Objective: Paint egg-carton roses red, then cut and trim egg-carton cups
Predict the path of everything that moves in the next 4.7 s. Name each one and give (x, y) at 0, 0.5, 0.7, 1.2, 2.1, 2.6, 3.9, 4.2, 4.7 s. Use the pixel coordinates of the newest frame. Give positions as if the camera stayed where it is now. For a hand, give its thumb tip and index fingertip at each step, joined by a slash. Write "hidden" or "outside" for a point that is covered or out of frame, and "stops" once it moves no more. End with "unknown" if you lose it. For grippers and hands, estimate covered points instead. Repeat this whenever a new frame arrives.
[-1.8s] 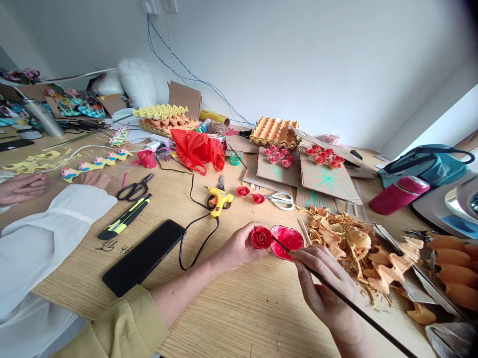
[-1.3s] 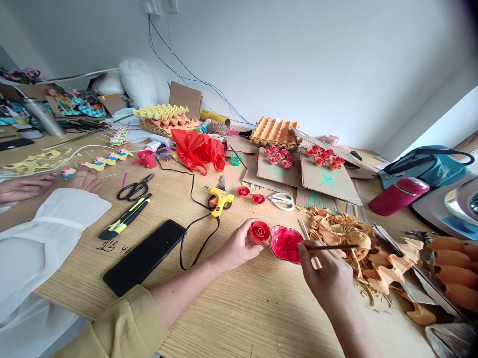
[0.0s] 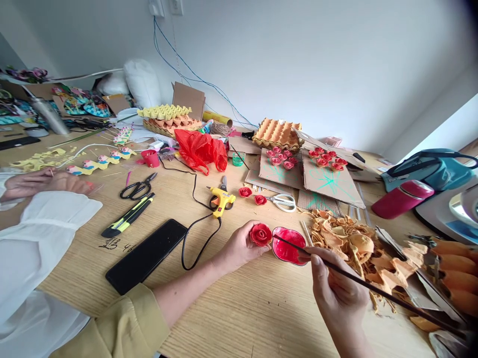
long dark paintbrush: (354, 278) (344, 286) (341, 287) (341, 289) (342, 286) (346, 286) (333, 295) (345, 288) (352, 288)
right hand: (312, 259)/(306, 253) (303, 262)/(294, 255) (299, 265)/(292, 261) (300, 262)/(293, 260) (302, 261)/(295, 255) (304, 262)/(297, 258) (297, 264)/(289, 255) (304, 264)/(295, 257) (309, 264)/(300, 259)

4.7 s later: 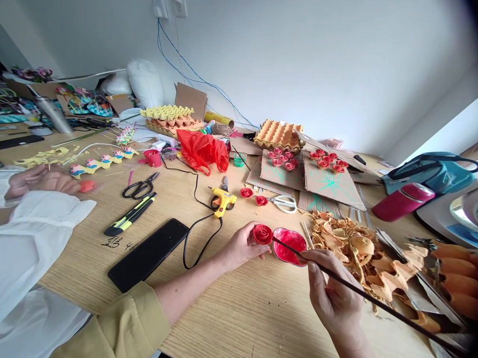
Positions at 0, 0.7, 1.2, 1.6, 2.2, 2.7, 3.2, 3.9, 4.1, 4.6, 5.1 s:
red egg-carton rose: (262, 234) (263, 236) (267, 243) (268, 246) (253, 228) (251, 208) (255, 197) (275, 207) stops
long dark paintbrush: (353, 288) (356, 275) (361, 278) (359, 274) (378, 264) (383, 258) (380, 257) (380, 250) (381, 252) (384, 268) (380, 269)
left hand: (277, 248)/(267, 234) (278, 254)/(269, 236) (280, 263)/(276, 243) (277, 266)/(278, 249) (259, 242)/(258, 222) (254, 220)/(255, 203) (253, 206)/(259, 194) (272, 217)/(279, 206) (271, 216)/(280, 201) (267, 230)/(271, 227) (245, 211)/(264, 214)
right hand: (309, 264)/(301, 260) (319, 259)/(310, 258) (319, 259)/(309, 255) (317, 258)/(306, 255) (341, 249)/(332, 244) (340, 244)/(332, 241) (336, 246)/(328, 244) (340, 243)/(332, 242) (340, 243)/(332, 242) (333, 248)/(327, 246) (337, 249)/(330, 249)

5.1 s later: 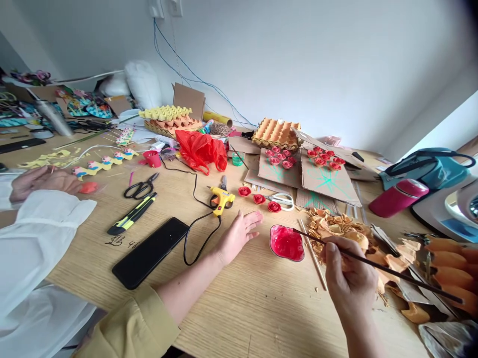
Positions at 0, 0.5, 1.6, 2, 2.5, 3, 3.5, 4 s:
long dark paintbrush: (366, 261) (355, 272) (275, 263) (386, 261) (371, 252) (374, 256) stops
small bowl of red paint: (287, 243) (287, 243) (287, 243) (287, 243) (287, 243) (285, 242) (284, 245) (278, 253)
left hand: (242, 209)/(261, 212) (256, 221)/(260, 227) (281, 257)/(287, 267) (265, 231)/(271, 238) (279, 263)/(269, 219) (287, 269)/(275, 211) (285, 270)/(273, 213) (280, 279)/(264, 216)
right hand: (328, 244)/(322, 244) (335, 251)/(320, 240) (282, 293)/(279, 301) (375, 274)/(377, 284) (368, 268)/(373, 267) (317, 254)/(316, 242) (304, 253)/(300, 237) (304, 261)/(297, 241)

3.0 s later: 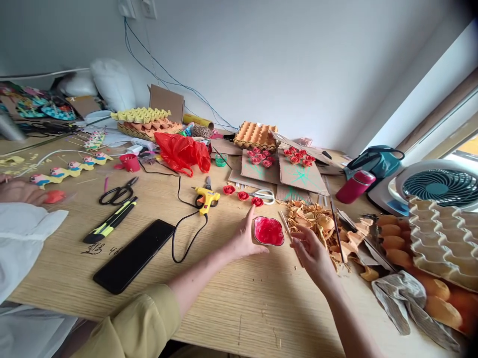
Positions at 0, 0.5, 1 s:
small bowl of red paint: (268, 232) (267, 234) (262, 241)
left hand: (271, 255)/(258, 205) (269, 256)/(256, 206) (265, 263)/(248, 210)
right hand: (295, 237)/(295, 229) (284, 237)/(281, 226) (284, 244)/(279, 230)

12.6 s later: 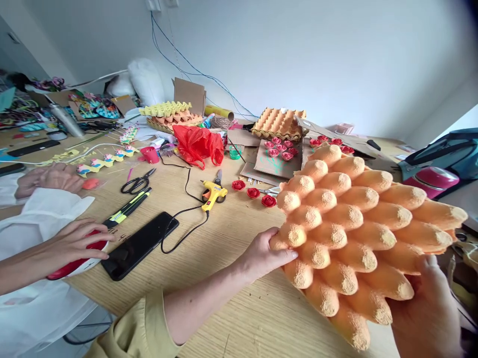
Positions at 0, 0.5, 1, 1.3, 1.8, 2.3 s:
orange egg tray: (353, 234) (352, 234) (345, 230) (326, 223) (335, 225) (343, 224)
left hand: (300, 255)/(294, 244) (298, 257)/(295, 244) (294, 249)/(289, 237) (281, 242)/(278, 230) (286, 250)/(282, 237) (287, 254)/(282, 243)
right hand: (417, 254)/(391, 241) (414, 249)/(389, 237) (407, 243)/(381, 229) (379, 244)/(360, 230) (391, 249)/(370, 234) (398, 260)/(380, 241)

